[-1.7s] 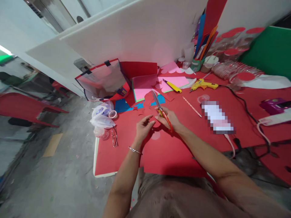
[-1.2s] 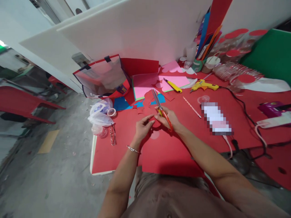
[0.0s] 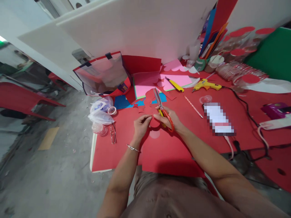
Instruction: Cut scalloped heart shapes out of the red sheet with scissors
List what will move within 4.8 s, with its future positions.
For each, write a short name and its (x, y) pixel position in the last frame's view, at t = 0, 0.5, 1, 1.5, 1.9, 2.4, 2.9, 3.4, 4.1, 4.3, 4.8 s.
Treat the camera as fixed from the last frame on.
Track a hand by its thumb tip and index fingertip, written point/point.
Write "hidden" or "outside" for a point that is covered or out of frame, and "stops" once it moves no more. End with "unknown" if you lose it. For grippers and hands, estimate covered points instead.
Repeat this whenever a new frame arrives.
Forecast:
left hand: (152, 117)/(151, 116) (156, 118)/(153, 113) (154, 118)/(153, 115) (155, 118)/(152, 111) (152, 117)/(151, 114) (155, 118)/(153, 113) (158, 121)/(156, 116) (151, 116)/(150, 115) (155, 118)/(153, 115) (151, 116)/(149, 115) (157, 120)/(154, 116)

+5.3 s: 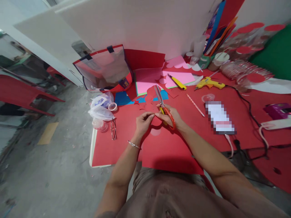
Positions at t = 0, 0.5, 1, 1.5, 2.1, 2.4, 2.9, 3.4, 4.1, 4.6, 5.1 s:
left hand: (155, 114)/(154, 115) (154, 114)/(153, 111) (156, 114)/(155, 113) (151, 112)/(150, 111) (160, 118)/(156, 112) (153, 113)/(152, 110) (156, 115)/(156, 114) stops

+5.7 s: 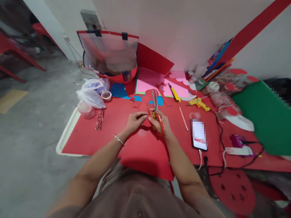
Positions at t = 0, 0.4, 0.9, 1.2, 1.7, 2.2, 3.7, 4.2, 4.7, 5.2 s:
scissors with red and yellow handles: (157, 110) (156, 110) (157, 110) (156, 109) (159, 109) (148, 115) (146, 116) stops
small red paper cutout: (147, 121) (146, 120) (145, 119) (143, 118) (142, 113) (138, 110) (144, 115) (149, 107) (148, 93) (149, 95)
left hand: (147, 116)/(147, 115) (146, 116)/(147, 112) (145, 116)/(146, 113) (143, 114)/(144, 112) (141, 112)/(140, 107) (137, 109)/(134, 109) (144, 117)/(145, 114) (142, 115)/(142, 112) stops

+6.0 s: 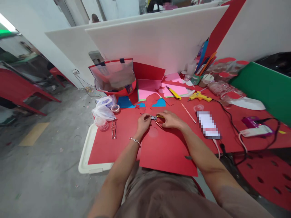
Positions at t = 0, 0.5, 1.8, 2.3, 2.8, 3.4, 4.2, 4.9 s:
scissors with red and yellow handles: (154, 118) (156, 118) (164, 107) (165, 105) (164, 106) (164, 105) (182, 93) (176, 99)
large red sheet with scalloped edge: (165, 148) (165, 148) (165, 148) (167, 147) (166, 148) (167, 147) (161, 133) (158, 111)
left hand: (151, 118)/(151, 116) (153, 118)/(152, 117) (160, 125)/(156, 117) (169, 141)/(166, 130) (168, 142)/(164, 135) (166, 146)/(165, 134) (153, 122)/(148, 117) (144, 106)/(138, 107)
right hand: (160, 123)/(156, 115) (163, 124)/(158, 116) (165, 112)/(167, 104) (165, 111)/(167, 104) (165, 112)/(166, 105) (164, 111)/(166, 104) (177, 99)/(179, 92) (172, 103)/(166, 102)

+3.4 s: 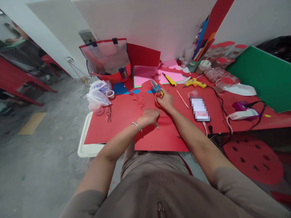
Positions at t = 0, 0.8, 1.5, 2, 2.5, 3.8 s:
scissors with red and yellow handles: (158, 90) (175, 75) (170, 82) (172, 81) (187, 55) (164, 79)
large red sheet with scalloped edge: (160, 130) (154, 116) (152, 94) (150, 85) (146, 58) (137, 80)
left hand: (158, 128)/(158, 118) (145, 105)/(141, 101) (137, 89)/(132, 91) (135, 85)/(131, 88) (129, 71)/(123, 81) (132, 87)/(127, 95)
right hand: (158, 96)/(160, 90) (169, 82)/(172, 75) (165, 86)/(160, 87) (161, 84)/(165, 79) (184, 59)/(180, 56) (155, 82)/(160, 81)

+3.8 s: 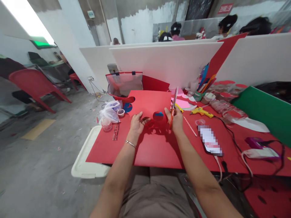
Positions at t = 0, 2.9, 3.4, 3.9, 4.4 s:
scissors with red and yellow handles: (174, 107) (177, 111) (162, 125) (160, 131) (153, 125)
large red sheet with scalloped edge: (149, 105) (145, 108) (143, 104) (142, 104) (141, 104)
left hand: (144, 111)/(138, 117) (145, 128)/(146, 120) (147, 125)/(143, 118) unknown
right hand: (165, 109)/(169, 108) (171, 112)/(175, 108) (161, 128)/(157, 127) (159, 133)/(154, 132) (151, 127)/(149, 131)

